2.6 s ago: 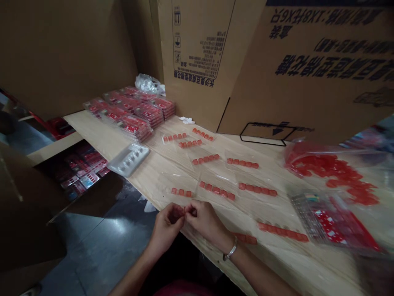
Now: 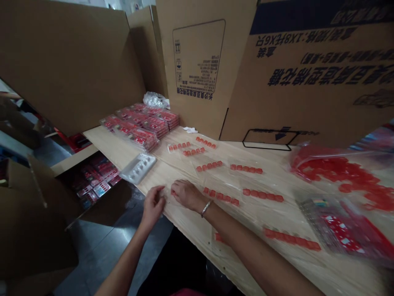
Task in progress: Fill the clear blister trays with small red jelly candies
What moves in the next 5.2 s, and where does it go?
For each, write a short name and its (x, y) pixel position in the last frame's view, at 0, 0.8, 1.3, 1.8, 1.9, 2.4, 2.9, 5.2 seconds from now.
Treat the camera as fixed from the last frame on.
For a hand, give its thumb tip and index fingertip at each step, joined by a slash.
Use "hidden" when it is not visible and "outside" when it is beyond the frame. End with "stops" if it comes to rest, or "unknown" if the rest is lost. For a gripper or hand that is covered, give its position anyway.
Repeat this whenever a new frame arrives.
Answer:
small red jelly candy: hidden hidden hidden (299, 191) (248, 219) (201, 237) (198, 221) hidden
right hand: (174, 194)/(172, 195) (300, 194)/(290, 191) (355, 188)/(358, 184) (305, 195)/(305, 198) (257, 221)/(254, 225) (207, 242)/(208, 245) (202, 228)/(197, 227) outside

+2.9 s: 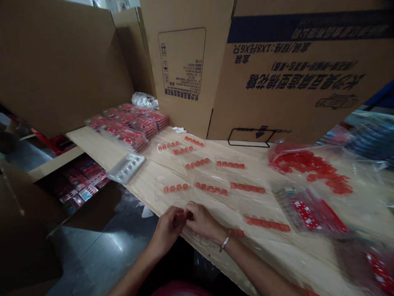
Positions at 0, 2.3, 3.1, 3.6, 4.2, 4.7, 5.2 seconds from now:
clear blister tray of red candies: (231, 232) (231, 232) (231, 232) (231, 232) (231, 232) (231, 232) (214, 223)
clear tray with red spoon and sachets: hidden outside outside (265, 281) (241, 256) (238, 239) (240, 239)
left hand: (184, 220)/(186, 216) (247, 278)/(260, 268) (267, 259)/(265, 246) (246, 288)/(257, 272) (228, 269)/(234, 249) (242, 276)/(255, 256) (232, 249)/(234, 234)
right hand: (189, 221)/(185, 221) outside outside outside/(295, 283) outside outside outside

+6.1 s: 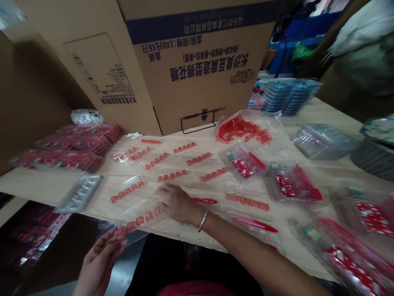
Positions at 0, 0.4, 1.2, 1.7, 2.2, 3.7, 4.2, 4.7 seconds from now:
clear blister tray of red candies: (140, 221) (194, 209) (190, 203) (163, 204) (165, 199) stops
clear blister tray of red candies: (214, 174) (214, 174) (214, 174) (214, 174) (208, 175) (215, 215) (166, 206) (165, 203)
clear tray with red spoon and sachets: (202, 210) (202, 210) (193, 211) (167, 211) (169, 212) (169, 212) (169, 212) hidden
clear tray with red spoon and sachets: (254, 233) (254, 233) (254, 233) (222, 229) (223, 228) (215, 226) (166, 214) (165, 211)
clear tray with red spoon and sachets: (348, 257) (348, 257) (348, 257) (348, 257) (348, 257) (348, 257) (348, 257) (349, 249)
left hand: (122, 237)/(119, 228) (174, 212)/(170, 198) (182, 225)/(182, 215) (180, 198)/(180, 200) (204, 202)/(199, 193) (162, 217)/(160, 210) (155, 224)/(152, 204) unknown
right hand: (157, 204)/(156, 197) (197, 199)/(194, 196) (210, 225)/(202, 209) (214, 203)/(211, 201) (211, 185)/(208, 183) (226, 253)/(215, 222) (174, 236)/(170, 205) (338, 268)/(343, 222)

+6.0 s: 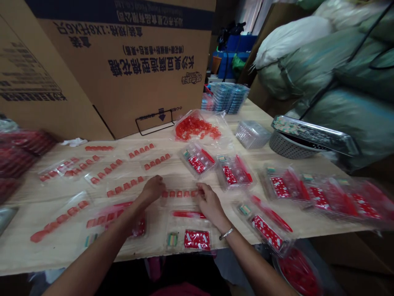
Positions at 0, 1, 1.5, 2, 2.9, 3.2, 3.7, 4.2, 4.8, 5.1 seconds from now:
clear blister tray of red candies: (181, 194) (190, 218) (163, 209) (136, 216) (104, 142) (116, 136) (126, 138) (136, 140) stops
clear blister tray of red candies: (158, 161) (158, 161) (158, 161) (158, 161) (165, 193) (165, 192) (165, 192) (165, 192) (166, 226) (162, 219)
clear blister tray of red candies: (142, 150) (142, 150) (142, 150) (142, 150) (142, 150) (140, 150) (158, 167) stops
clear tray with red spoon and sachets: (190, 232) (192, 230) (159, 224) (134, 225) (104, 146) (116, 139) (128, 141) (137, 143) stops
clear tray with red spoon and sachets: (267, 226) (267, 226) (267, 226) (267, 226) (267, 226) (267, 226) (267, 226) (261, 219) (175, 249) (169, 228)
right hand: (197, 192)/(194, 184) (203, 257)/(196, 228) (174, 242)/(166, 209) (149, 213)/(156, 194) (169, 196)/(166, 197) (146, 162)/(145, 162) (161, 186)/(163, 179) (257, 226)/(262, 199) (175, 278)/(170, 217) (171, 221)/(165, 207)

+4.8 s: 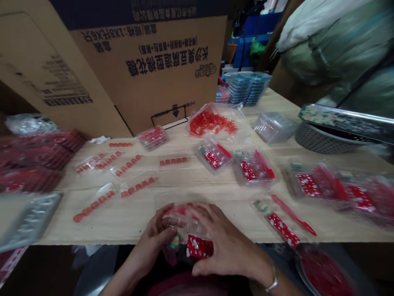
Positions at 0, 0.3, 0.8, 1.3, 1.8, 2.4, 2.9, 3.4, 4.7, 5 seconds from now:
clear blister tray of red candies: (183, 216) (179, 210) (172, 213) (171, 212) (173, 218) (198, 202) (196, 202) (193, 201) (222, 201) (222, 201)
clear tray with red spoon and sachets: (193, 238) (186, 219) (174, 206) (172, 207) (173, 214) (196, 202) (191, 207) (188, 211) (195, 212) (189, 211)
left hand: (178, 227)/(176, 206) (156, 215)/(152, 200) (160, 214)/(157, 203) (159, 215)/(157, 201) (167, 231)/(154, 203) (178, 189)/(176, 184) (142, 251)/(143, 250) (172, 216)/(173, 201) (152, 219)/(151, 219) (133, 227)/(134, 225)
right hand: (195, 263)/(188, 208) (189, 211)/(183, 199) (181, 232)/(173, 216) (181, 229)/(169, 196) (182, 235)/(172, 203) (198, 193)/(198, 189) (198, 195)/(198, 194) (190, 230)/(188, 193) (181, 209)/(178, 211) (162, 209)/(167, 214)

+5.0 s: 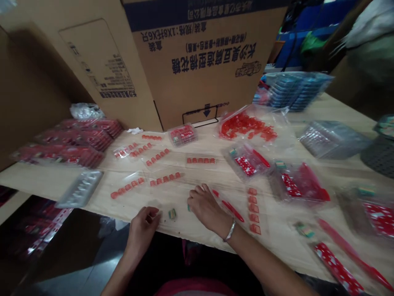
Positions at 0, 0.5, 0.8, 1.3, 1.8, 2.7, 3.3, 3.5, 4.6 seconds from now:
small green-edged sachet: (172, 214) (169, 212) (169, 210) (168, 202) (168, 202) (168, 202) (168, 202) (168, 202) hidden
small green-edged sachet: (190, 207) (190, 206) (189, 205) (172, 218) (176, 223) (182, 223) (179, 229) (178, 227) (205, 222)
left hand: (160, 214)/(160, 213) (170, 214)/(172, 209) (167, 215)/(171, 214) (171, 218)/(172, 213) (178, 224)/(177, 216) (180, 223)/(178, 220) (177, 223)/(177, 225) (168, 203)/(169, 203) (196, 226)/(197, 219)
right hand: (187, 204)/(191, 209) (192, 204)/(190, 207) (188, 205)/(188, 209) (176, 217)/(169, 219) (180, 224)/(173, 226) (187, 226)/(185, 227) (183, 231)/(179, 231) (183, 230)/(176, 228) (207, 228)/(202, 225)

